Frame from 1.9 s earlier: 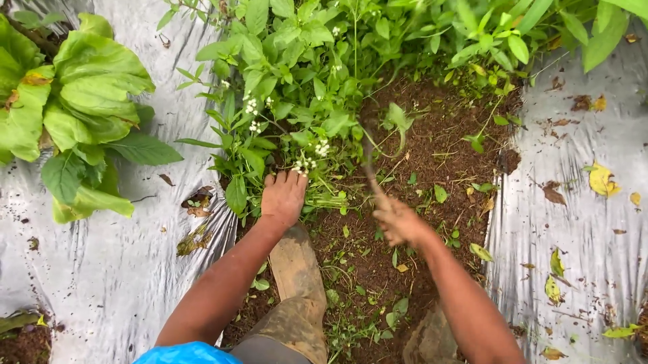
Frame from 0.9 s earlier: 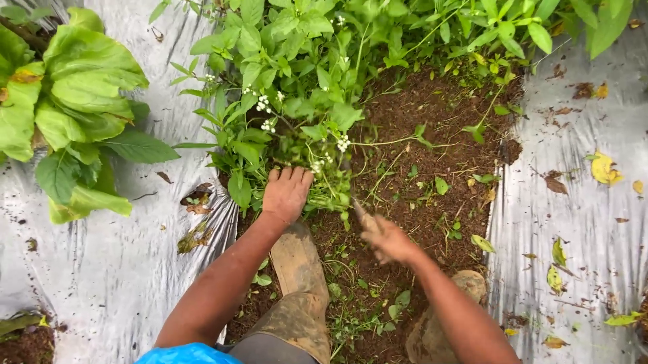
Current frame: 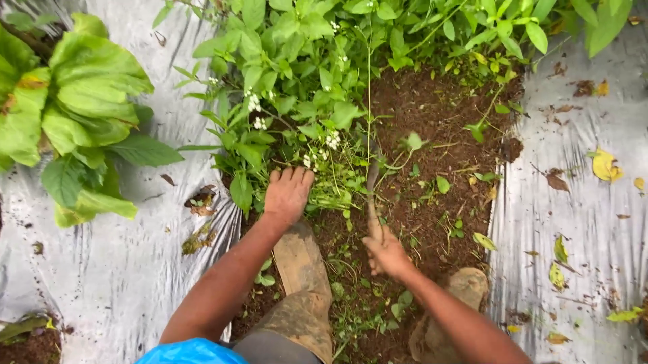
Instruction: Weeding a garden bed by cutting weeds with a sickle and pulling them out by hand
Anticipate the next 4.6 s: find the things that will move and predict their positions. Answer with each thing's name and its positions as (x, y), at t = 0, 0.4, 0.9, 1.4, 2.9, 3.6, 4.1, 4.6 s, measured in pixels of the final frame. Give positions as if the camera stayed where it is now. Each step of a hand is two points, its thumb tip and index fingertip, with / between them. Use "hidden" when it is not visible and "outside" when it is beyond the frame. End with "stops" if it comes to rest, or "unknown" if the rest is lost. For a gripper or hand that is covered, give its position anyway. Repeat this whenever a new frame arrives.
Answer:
sickle with wooden handle: (372, 197) (351, 235) (434, 175) (402, 163) (414, 190) (400, 235) (396, 239) (374, 234)
bunch of weeds with small white flowers: (300, 180) (306, 170) (293, 192) (289, 190) (301, 202) (323, 222) (322, 202) (316, 195)
left hand: (305, 183)/(305, 181) (318, 184)/(371, 179) (301, 198)/(303, 190) (296, 197)/(296, 193) (312, 207)/(319, 184) (333, 234)/(337, 227) (326, 223)/(330, 210) (323, 216)/(327, 193)
right hand: (364, 235)/(370, 233) (349, 278)/(356, 247) (400, 208)/(402, 208) (368, 190)/(373, 189) (393, 236)/(401, 234) (395, 287)/(404, 282) (380, 283)/(387, 277) (360, 278)/(363, 272)

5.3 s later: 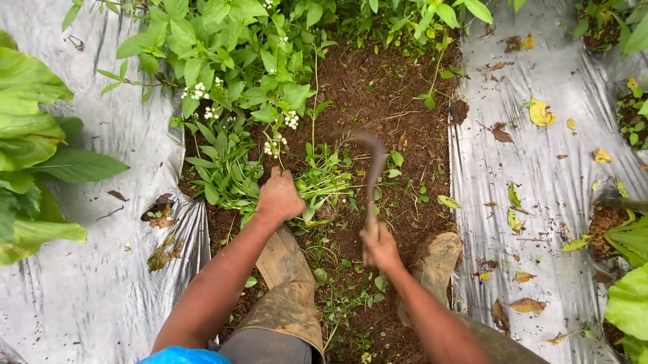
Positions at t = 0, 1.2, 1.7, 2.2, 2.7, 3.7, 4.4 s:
sickle with wooden handle: (372, 187) (341, 226) (391, 196) (374, 155) (356, 127) (314, 150) (309, 171)
bunch of weeds with small white flowers: (275, 182) (285, 193) (275, 198) (249, 182) (228, 165) (229, 125) (226, 154)
left hand: (294, 204)/(288, 186) (299, 202)/(317, 173) (297, 204)/(298, 200) (268, 180)/(266, 180) (253, 166)/(254, 150) (261, 127)/(260, 122) (255, 168)/(253, 161)
right hand: (359, 230)/(365, 229) (357, 276)/(356, 264) (362, 243)/(364, 236) (351, 197)/(357, 195) (340, 183)/(346, 178) (325, 207)/(328, 198) (324, 216)/(325, 195)

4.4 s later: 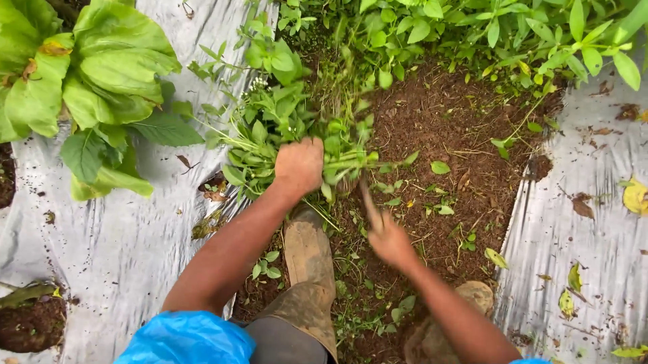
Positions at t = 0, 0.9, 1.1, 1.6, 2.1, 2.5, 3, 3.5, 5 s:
sickle with wooden handle: (363, 187) (366, 241) (375, 232) (409, 222) (419, 239) (450, 236) (421, 209) (370, 235) outside
bunch of weeds with small white flowers: (289, 147) (297, 183) (308, 172) (304, 175) (307, 177) (303, 176) (301, 172) (301, 174) outside
left hand: (311, 168)/(311, 160) (311, 206)/(343, 173) (331, 188)/(344, 170) (324, 202)/(335, 197) (323, 204)/(334, 197) (323, 205)/(333, 192) (321, 204)/(332, 190) (322, 208)/(329, 185) outside
right hand: (366, 236)/(372, 214) (369, 293)/(371, 283) (377, 285)/(381, 279) (383, 271)/(388, 263) (372, 275)/(380, 264) (395, 265)/(403, 261) (379, 256)/(386, 249) (381, 287)/(391, 250) outside

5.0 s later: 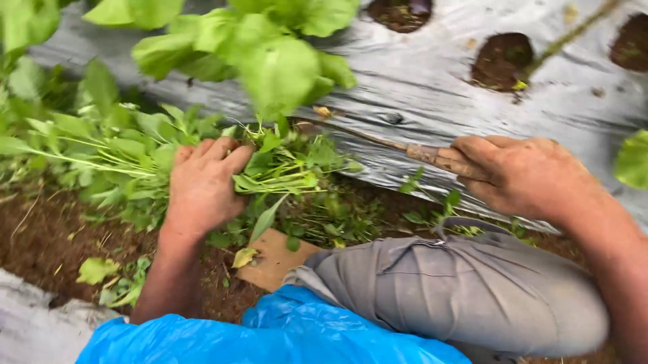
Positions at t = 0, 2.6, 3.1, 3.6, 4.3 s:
sickle with wooden handle: (390, 144) outside outside outside outside
right hand: (468, 183)/(463, 148) outside outside outside outside

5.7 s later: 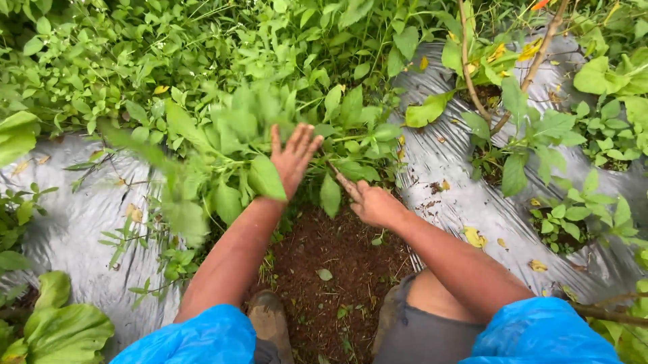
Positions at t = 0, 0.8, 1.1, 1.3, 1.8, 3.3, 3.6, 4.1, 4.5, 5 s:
sickle with wooden handle: (332, 168) (351, 215) (381, 256) (394, 273) (407, 251) (374, 167) (370, 182) (373, 222) (369, 209) (373, 266)
bunch of broad-leaved weeds: (268, 152) (280, 198) (288, 223) (279, 236) (261, 242) (308, 143) (300, 148) (297, 175) (291, 189) (295, 199)
left hand: (310, 156)/(321, 132) (314, 199)/(311, 200) (331, 222)/(329, 225) (322, 244)/(322, 237) (305, 248)/(307, 242) (345, 147)/(357, 134) (343, 151)/(347, 147) (329, 197)/(350, 180) (325, 206)/(345, 186) (327, 224)/(347, 219)
right hand: (355, 210)/(362, 201) (377, 271)/(383, 265) (409, 320)/(410, 309) (429, 342)/(431, 331) (425, 316)/(432, 307) (385, 209)/(386, 202) (375, 227)/(375, 220) (376, 267)/(381, 242) (371, 251)/(375, 247) (374, 330)/(385, 309)

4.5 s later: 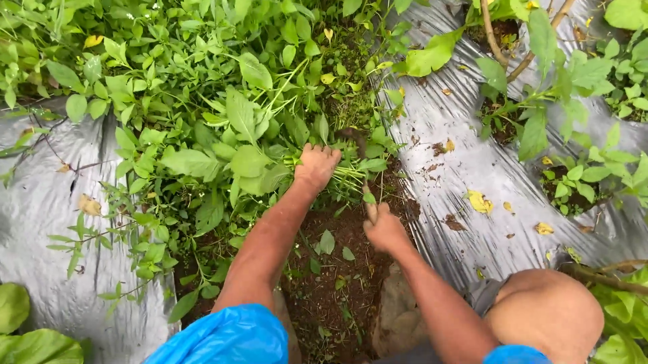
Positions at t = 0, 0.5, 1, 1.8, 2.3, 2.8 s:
sickle with wooden handle: (364, 182) (371, 244) (370, 213) (303, 277) (371, 243) (368, 266)
bunch of broad-leaved weeds: (271, 162) (276, 172) (247, 207) (160, 235) (196, 223) (198, 171)
left hand: (313, 177)/(334, 152) (316, 197)/(338, 190) (301, 229)/(300, 233) (225, 243)/(223, 241) (257, 212)/(254, 216) (267, 189)/(268, 167)
right hand: (368, 228)/(372, 223) (374, 309)/(384, 286) (354, 269)/(361, 261) (322, 315)/(329, 306) (360, 280)/(373, 263) (498, 352)/(502, 352)

